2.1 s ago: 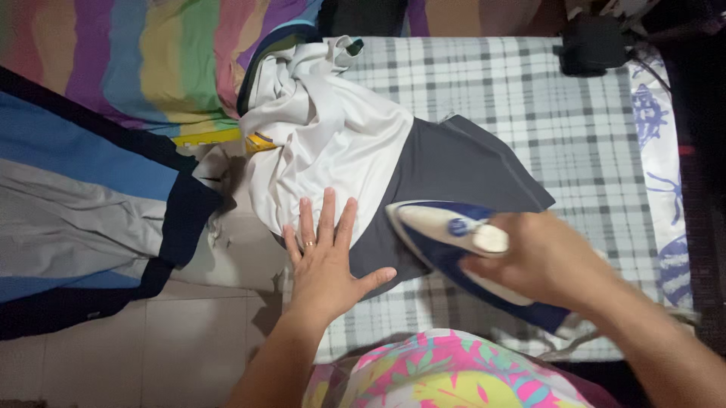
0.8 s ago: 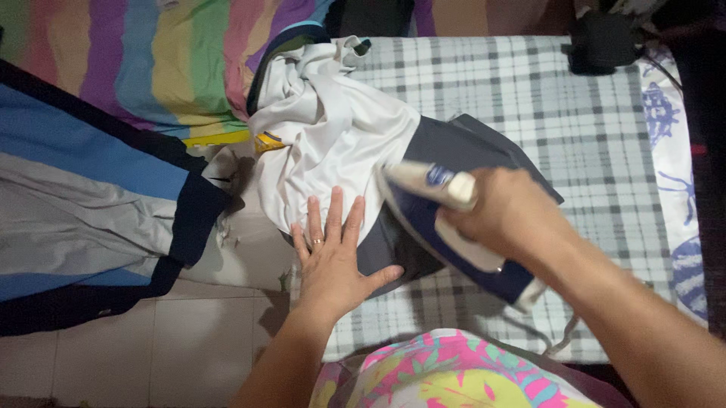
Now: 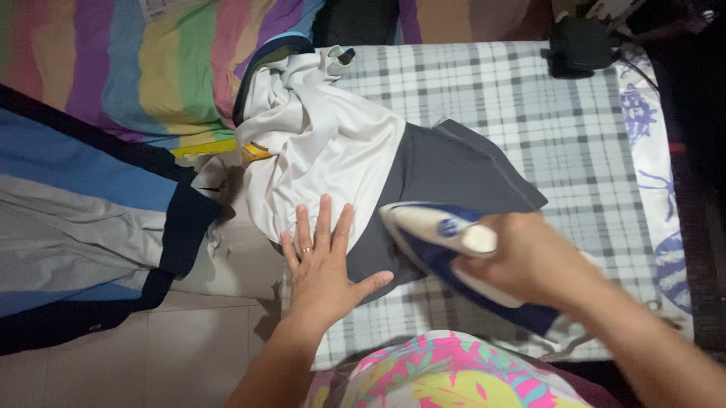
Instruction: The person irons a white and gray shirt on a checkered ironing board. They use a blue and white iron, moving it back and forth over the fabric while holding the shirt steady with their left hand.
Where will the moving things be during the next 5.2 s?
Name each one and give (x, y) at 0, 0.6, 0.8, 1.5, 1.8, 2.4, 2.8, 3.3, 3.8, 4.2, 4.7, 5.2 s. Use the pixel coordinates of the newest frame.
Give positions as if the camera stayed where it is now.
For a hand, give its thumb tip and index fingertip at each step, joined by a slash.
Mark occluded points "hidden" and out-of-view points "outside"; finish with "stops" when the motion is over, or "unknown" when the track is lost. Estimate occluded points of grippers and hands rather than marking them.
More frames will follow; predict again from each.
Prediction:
blue and white iron: (476, 261) (550, 201) (533, 237) (525, 194) (539, 232) (473, 204) (546, 225) (446, 243) (552, 215) (442, 270) (555, 206) (450, 266)
left hand: (388, 283)/(348, 204) (388, 282)/(347, 204) (390, 281)/(348, 203) (389, 281)/(345, 205) (390, 279)/(345, 205) (390, 283)/(345, 206) (390, 282)/(345, 204) (387, 283)/(343, 208) (373, 286)/(344, 220) (374, 288)/(342, 221) (380, 284)/(340, 224) (384, 285)/(340, 222)
right hand: (455, 265)/(473, 247) (537, 188)/(566, 204) (518, 240)/(534, 228) (511, 182)/(534, 187) (523, 231)/(543, 222) (459, 194)/(484, 184) (526, 221)/(542, 215) (429, 239)/(445, 219) (534, 202)/(562, 221) (428, 272)/(444, 252) (541, 197)/(571, 208) (440, 276)/(451, 255)

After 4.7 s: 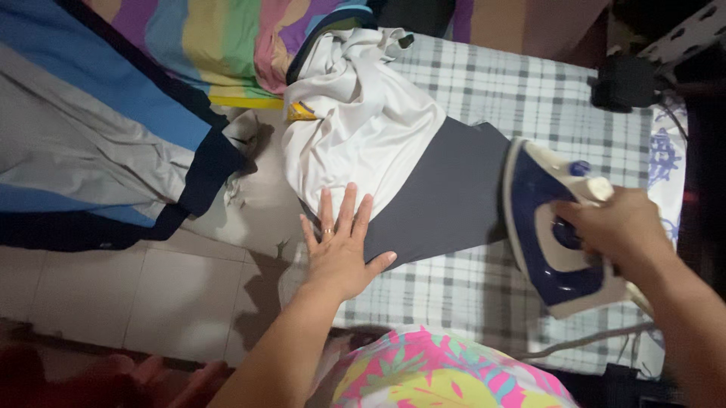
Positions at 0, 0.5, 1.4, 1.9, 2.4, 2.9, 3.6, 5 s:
blue and white iron: (567, 224) (462, 254) (504, 243) (527, 201) (502, 240) (535, 201) (474, 226) (525, 194)
left hand: (391, 258)/(366, 197) (394, 260)/(366, 194) (408, 265)/(373, 177) stops
right hand: (557, 213)/(581, 229) (451, 260)/(464, 245) (489, 238)/(506, 229) (522, 189)/(541, 192) (490, 235)/(502, 221) (533, 185)/(551, 191) (464, 222)/(478, 209) (520, 180)/(540, 183)

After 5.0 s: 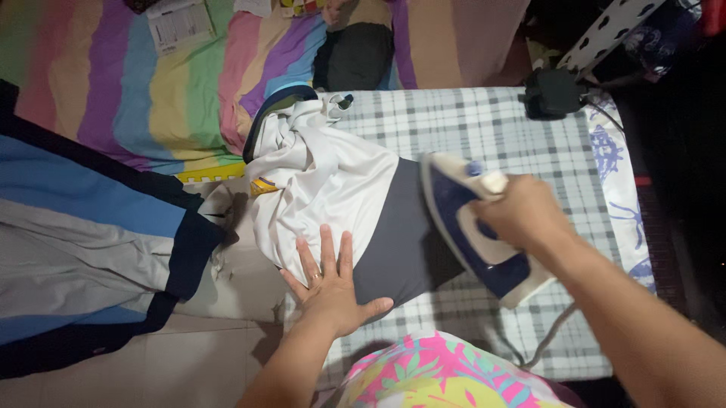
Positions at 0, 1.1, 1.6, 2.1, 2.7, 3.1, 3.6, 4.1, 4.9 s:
blue and white iron: (482, 221) (490, 220) (466, 269) (464, 224) (468, 277) (449, 230) (521, 238) (443, 259) (463, 274)
left hand: (390, 309)/(343, 232) (390, 309)/(343, 234) (389, 309)/(343, 234) (390, 308)/(341, 234) (391, 308)/(342, 233) (390, 307)/(341, 234) (389, 309)/(341, 236) (389, 308)/(341, 234) (396, 307)/(358, 228)
right hand: (474, 210)/(493, 207) (484, 208)/(501, 205) (455, 267)/(465, 251) (458, 211)/(476, 206) (457, 276)/(468, 262) (442, 218)/(458, 207) (511, 231)/(527, 230) (435, 253)/(449, 238) (457, 274)/(468, 259)

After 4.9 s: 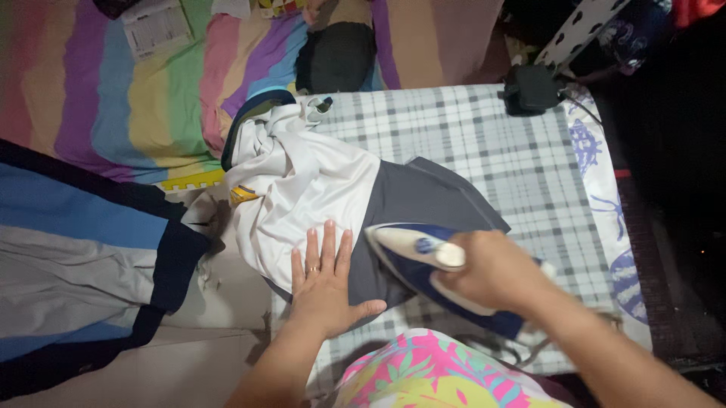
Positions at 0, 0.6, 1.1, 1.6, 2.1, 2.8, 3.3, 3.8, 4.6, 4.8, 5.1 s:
blue and white iron: (448, 275) (514, 224) (431, 284) (508, 220) (467, 280) (521, 224) (454, 283) (465, 222) (423, 273) (429, 228) (494, 211)
right hand: (441, 276)/(452, 260) (503, 206)/(524, 217) (423, 284)/(433, 269) (499, 206)/(522, 215) (453, 280)/(464, 266) (513, 206)/(534, 223) (449, 290)/(456, 273) (458, 206)/(477, 201) (415, 273)/(425, 258) (420, 213)/(431, 203) (486, 193)/(507, 208)

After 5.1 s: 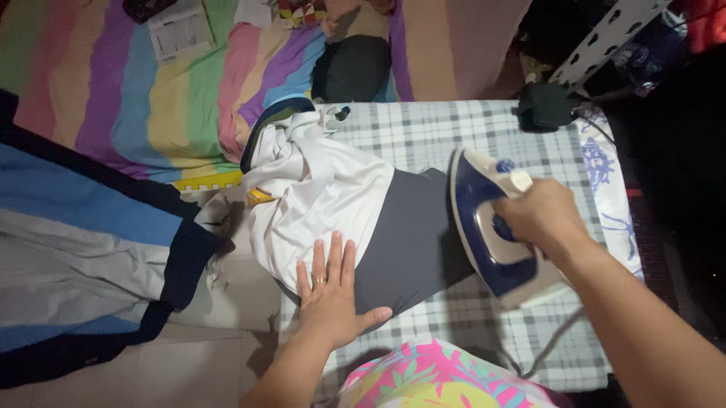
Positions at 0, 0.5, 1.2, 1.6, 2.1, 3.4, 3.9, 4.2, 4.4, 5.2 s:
blue and white iron: (506, 223) (447, 286) (517, 239) (444, 288) (486, 220) (517, 250) (432, 268) (466, 220) (508, 226) (440, 240)
right hand: (498, 205)/(518, 221) (440, 290)/(450, 279) (507, 226)/(525, 237) (438, 289)/(450, 278) (481, 203)/(497, 208) (508, 238)/(524, 243) (422, 263)/(439, 251) (460, 204)/(475, 200) (499, 209)/(521, 224) (433, 229)/(448, 218)

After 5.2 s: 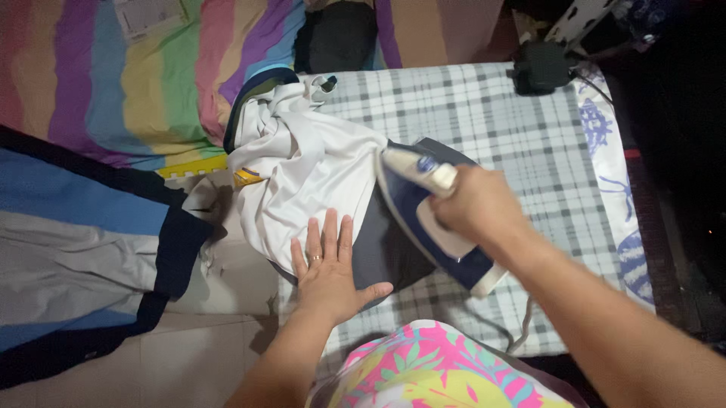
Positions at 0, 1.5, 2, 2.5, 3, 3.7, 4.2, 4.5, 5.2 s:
blue and white iron: (439, 212) (515, 189) (466, 248) (448, 201) (506, 223) (464, 196) (496, 211) (430, 253) (522, 195)
right hand: (431, 201)/(446, 189) (506, 175)/(523, 188) (460, 242)/(471, 229) (444, 187)/(463, 180) (498, 220)/(514, 217) (457, 185)/(475, 183) (484, 203)/(499, 201) (418, 253)/(426, 240) (513, 184)/(536, 199)

